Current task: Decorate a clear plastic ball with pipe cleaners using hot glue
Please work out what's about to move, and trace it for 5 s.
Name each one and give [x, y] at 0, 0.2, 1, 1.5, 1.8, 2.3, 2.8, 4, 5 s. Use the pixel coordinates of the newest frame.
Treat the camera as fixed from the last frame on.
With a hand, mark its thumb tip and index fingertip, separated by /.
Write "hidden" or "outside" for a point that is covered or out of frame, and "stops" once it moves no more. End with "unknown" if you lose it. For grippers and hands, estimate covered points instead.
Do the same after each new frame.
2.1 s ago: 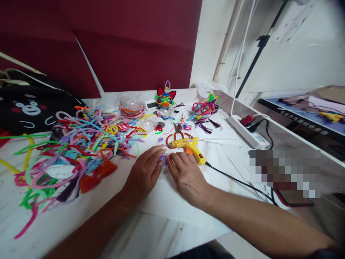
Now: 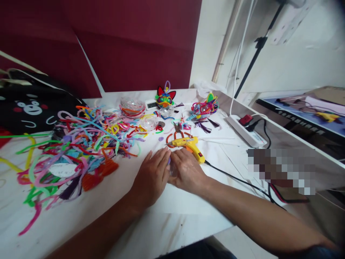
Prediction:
clear plastic ball with purple pipe cleaner coil: [171, 167] [169, 165] [167, 164] hidden hidden hidden [163, 166] stops
left hand: [167, 166]/[173, 152] [164, 164]/[171, 152] [162, 165]/[169, 152] [163, 164]/[166, 144] [161, 165]/[165, 145] [160, 170]/[165, 151] [157, 180]/[165, 161] stops
right hand: [165, 173]/[168, 159] [164, 175]/[166, 160] [164, 177]/[164, 162] [165, 180]/[160, 157] [163, 178]/[160, 157] [162, 177]/[161, 157] [160, 181]/[161, 158] [166, 176]/[162, 163] [170, 172]/[164, 167]

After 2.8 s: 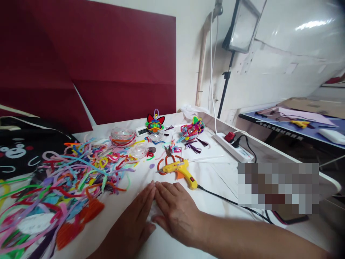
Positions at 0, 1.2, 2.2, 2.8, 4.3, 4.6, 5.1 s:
yellow hot glue gun: [182, 168] [182, 168] [182, 168] [181, 168] [181, 161] [185, 166] [189, 167]
right hand: [151, 220]/[151, 191] [157, 213]/[153, 196] [161, 207]/[155, 201] [181, 179]/[183, 172] [179, 175]/[189, 171] [183, 182]/[192, 176] [187, 185]/[187, 171]

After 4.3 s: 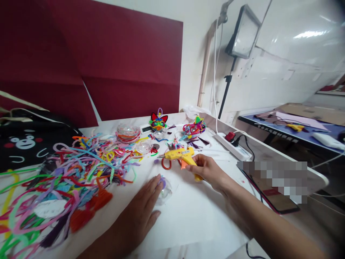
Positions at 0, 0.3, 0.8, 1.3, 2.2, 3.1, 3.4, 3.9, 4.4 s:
yellow hot glue gun: [185, 155] [189, 160] [193, 160] [192, 162] [192, 166] [189, 169] [188, 169] [189, 169] [191, 169]
right hand: [184, 167]/[193, 164] [188, 173]/[196, 169] [192, 176]/[191, 165] [191, 178]/[190, 165] [193, 182]/[191, 169] [190, 186]/[189, 173] [188, 186]/[187, 173] [191, 184]/[188, 172] [193, 183]/[189, 172]

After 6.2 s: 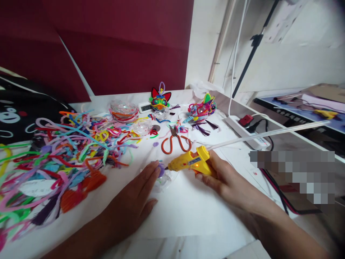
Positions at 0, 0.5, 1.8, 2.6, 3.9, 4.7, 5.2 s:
yellow hot glue gun: [197, 160] hidden [187, 150] stops
left hand: [150, 195]/[159, 171] [149, 196]/[160, 172] [153, 196]/[161, 175] [152, 197]/[160, 173] [155, 193]/[162, 172] [157, 186]/[165, 165] [157, 188]/[164, 166]

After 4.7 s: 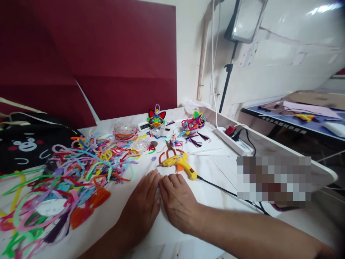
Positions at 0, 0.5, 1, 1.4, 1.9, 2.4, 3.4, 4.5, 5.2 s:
clear plastic ball with purple pipe cleaner coil: [159, 187] [160, 189] [160, 190] [161, 186] [159, 187] [158, 188] [159, 188] [155, 190] [152, 191]
left hand: [156, 196]/[161, 175] [156, 198]/[161, 177] [159, 198]/[162, 177] [158, 197]/[160, 176] [157, 196]/[160, 175] [156, 192]/[161, 177] [156, 186]/[160, 176] [153, 202]/[158, 178] [155, 200]/[152, 179]
right hand: [161, 197]/[158, 183] [161, 197]/[158, 182] [163, 196]/[158, 180] [170, 187]/[165, 176] [165, 190]/[160, 180] [166, 192]/[160, 183] [154, 205]/[160, 183] [158, 204]/[157, 183] [164, 199]/[152, 184]

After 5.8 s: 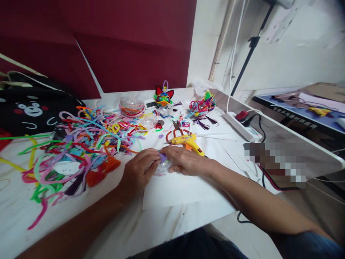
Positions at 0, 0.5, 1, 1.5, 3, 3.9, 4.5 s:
right hand: [169, 172]/[160, 156] [175, 163]/[166, 148] [192, 150]/[195, 149] [190, 149]/[194, 144] [191, 157]/[187, 144] [191, 157]/[191, 147] [192, 158]/[191, 147]

